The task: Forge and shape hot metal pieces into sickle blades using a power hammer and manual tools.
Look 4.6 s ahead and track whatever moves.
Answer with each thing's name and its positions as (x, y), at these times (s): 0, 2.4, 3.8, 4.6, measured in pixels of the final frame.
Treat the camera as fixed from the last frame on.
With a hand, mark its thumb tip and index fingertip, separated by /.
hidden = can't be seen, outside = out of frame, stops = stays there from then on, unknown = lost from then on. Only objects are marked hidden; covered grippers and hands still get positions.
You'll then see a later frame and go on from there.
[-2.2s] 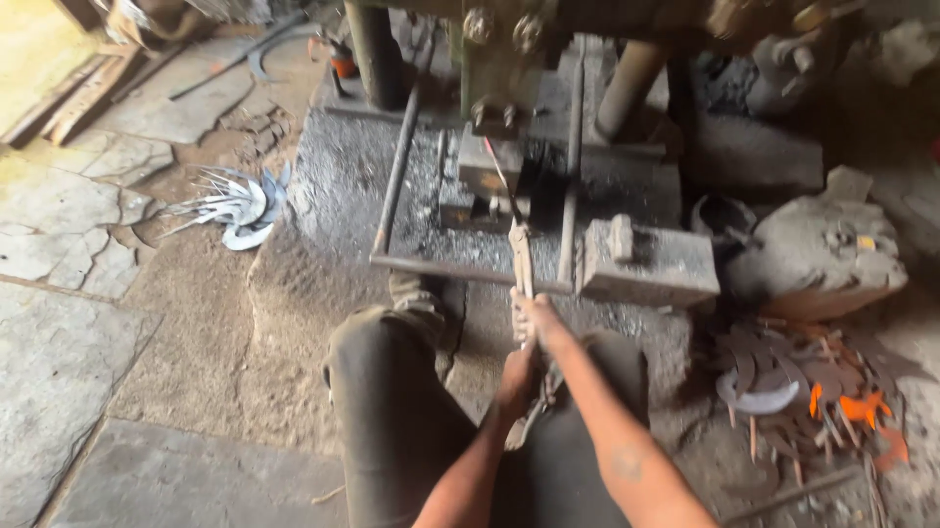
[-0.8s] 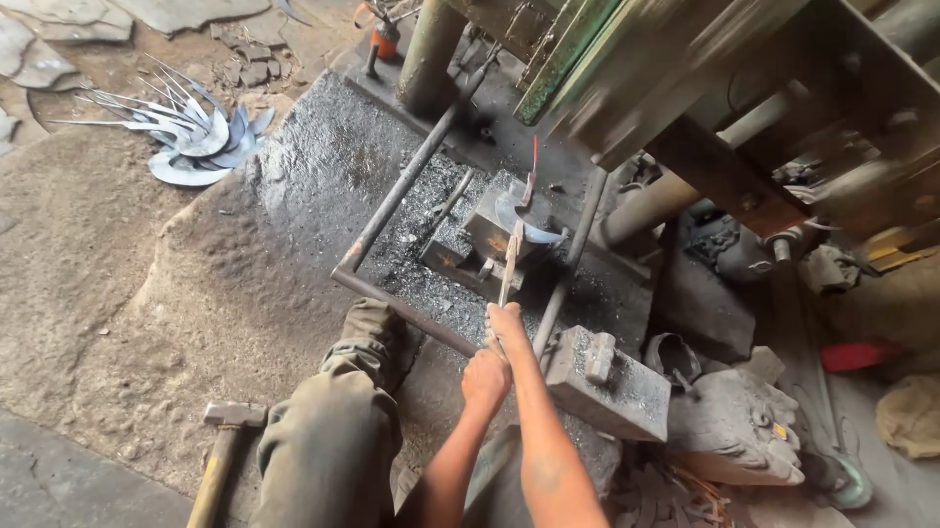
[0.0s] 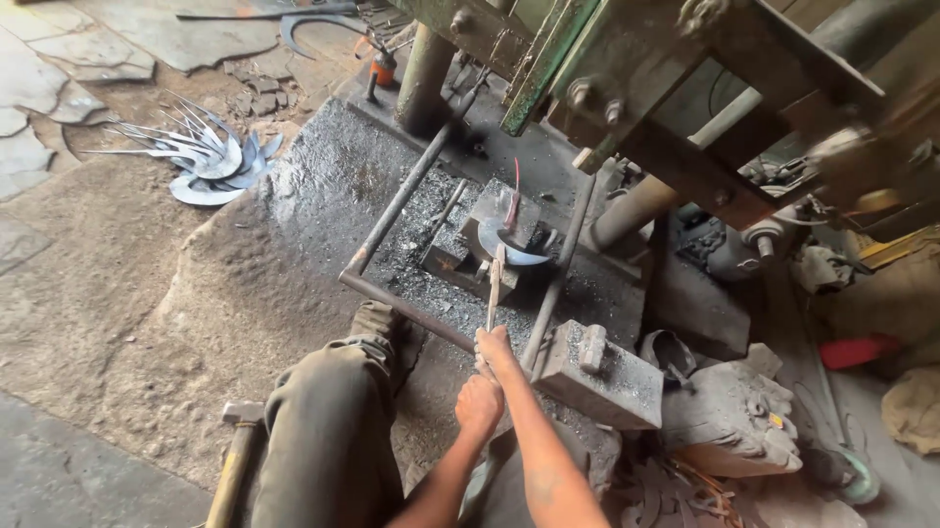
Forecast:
long metal tongs: (492, 311) (474, 352) (615, 435) (774, 520)
sickle blade with dull red tang: (505, 242) (192, 188) hidden hidden
right hand: (478, 330)/(477, 342) (464, 357)/(453, 359) (633, 422)/(628, 436) (780, 519)/(745, 519)

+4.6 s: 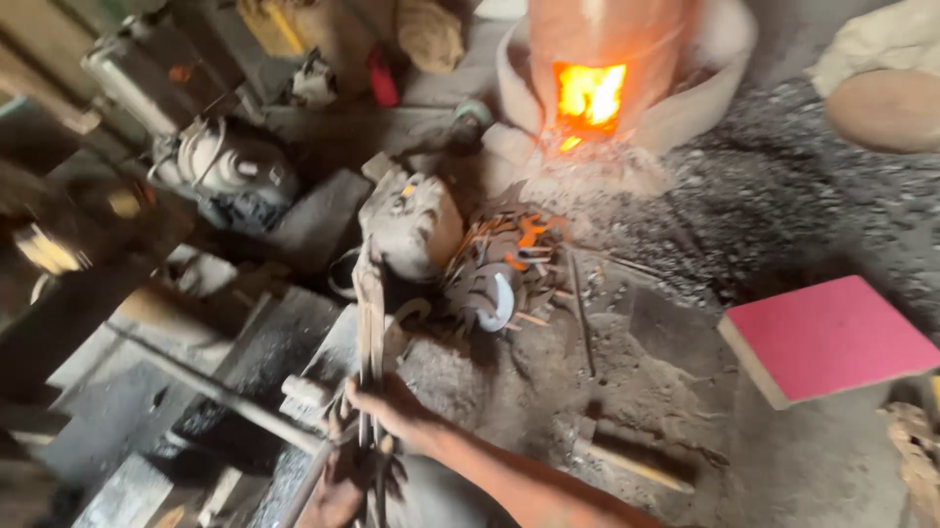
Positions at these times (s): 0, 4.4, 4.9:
long metal tongs: (372, 359) (576, 172) (552, 177)
left hand: (388, 449)/(395, 448) (579, 180)/(577, 183) (571, 180)/(564, 182)

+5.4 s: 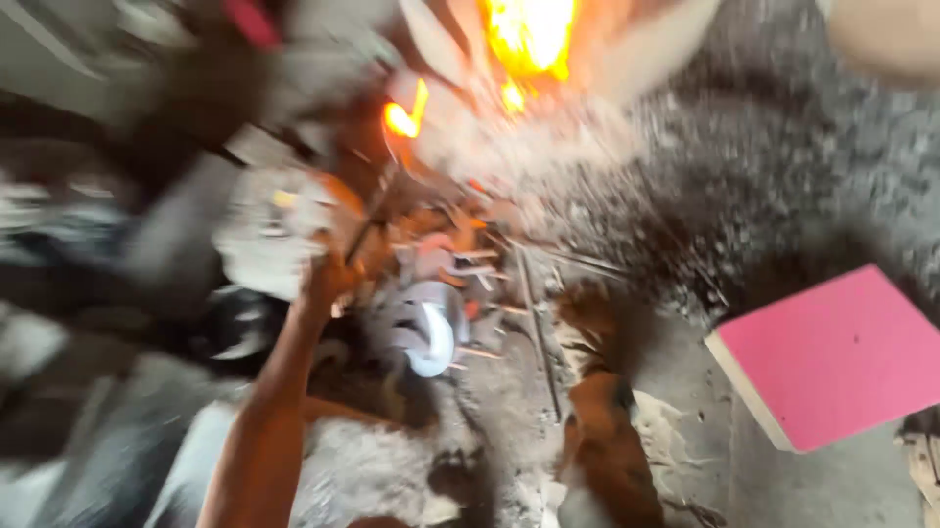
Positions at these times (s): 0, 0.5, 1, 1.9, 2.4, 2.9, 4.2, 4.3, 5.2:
long metal tongs: (363, 232) (232, 526) outside (159, 495) (161, 486) (157, 487) (169, 491) (167, 495) (172, 500)
sickle blade with glowing tang: (401, 120) (165, 350) outside (61, 483) (63, 474) (67, 471) (69, 475) (63, 483) (81, 488)
left hand: (349, 265)/(339, 270) outside outside (240, 482)/(246, 479) (243, 488)/(260, 483) (239, 487)/(257, 492) (244, 493)/(262, 498) (248, 490)/(264, 494) (253, 503)/(274, 500)
right hand: (718, 519)/(707, 503) outside/(628, 513) outside (156, 501)/(173, 506) (165, 486)/(176, 506) (160, 489)/(166, 511) (168, 489)/(183, 510) (160, 501)/(174, 519) (180, 504)/(201, 517)

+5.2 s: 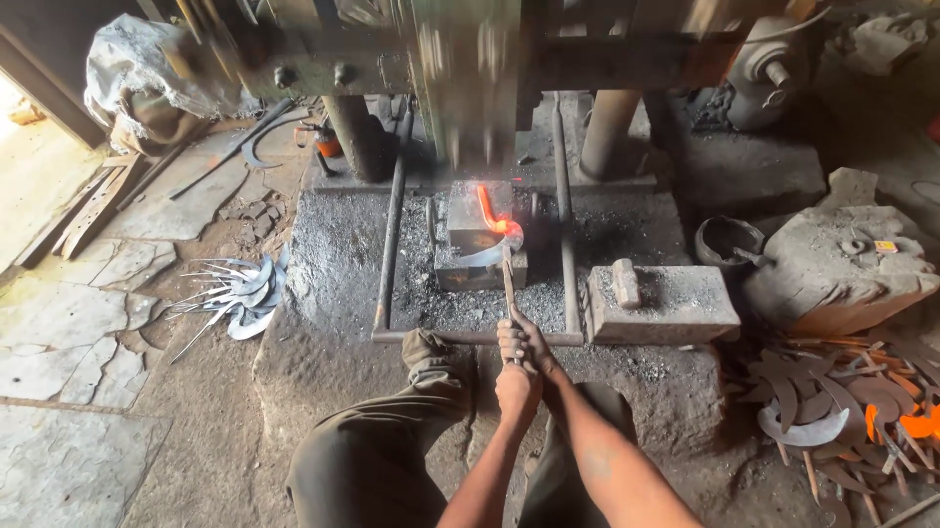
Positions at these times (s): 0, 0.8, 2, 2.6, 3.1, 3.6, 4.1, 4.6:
long metal tongs: (510, 296) (509, 310) (520, 326) (517, 302) (520, 307) (527, 315) (527, 308) (522, 315)
sickle blade with glowing tang: (507, 230) (506, 242) (510, 236) (518, 232) (522, 237) (511, 230) (525, 238) (506, 229)
left hand: (528, 361)/(521, 372) (526, 375)/(520, 386) (531, 372)/(545, 403) (532, 357)/(522, 374) (532, 366)/(525, 379) (535, 371)/(545, 402) (543, 365)/(534, 381) (530, 372)/(545, 408)
right hand: (514, 305)/(512, 327) (514, 319)/(513, 335) (509, 332)/(520, 352) (519, 305)/(518, 323) (523, 310)/(522, 330) (513, 328)/(525, 347) (530, 309)/(531, 328) (510, 332)/(521, 353)

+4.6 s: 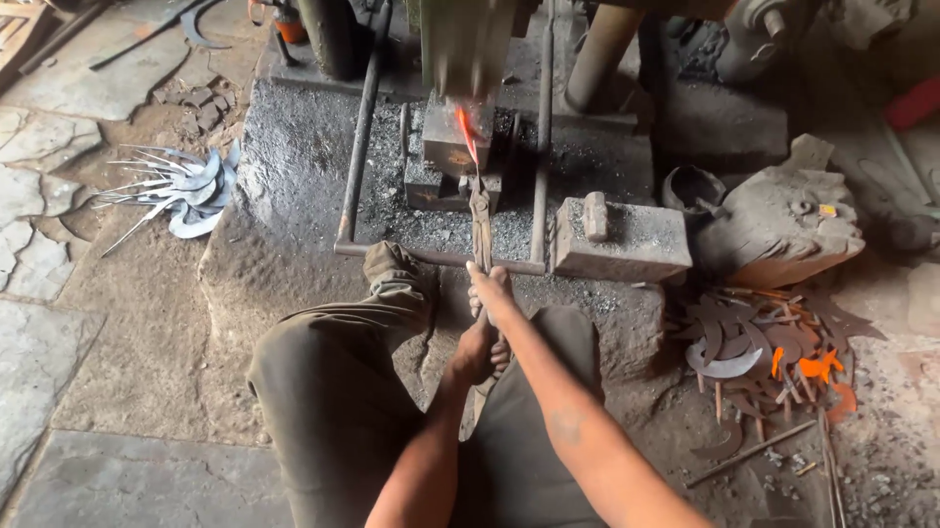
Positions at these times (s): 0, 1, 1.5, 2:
left hand: (484, 304)/(495, 338) (487, 292)/(475, 303) (482, 300)/(486, 333) (482, 293)/(488, 328)
right hand: (467, 262)/(477, 284) (479, 236)/(475, 252) (465, 258)/(474, 277) (466, 253)/(474, 270)

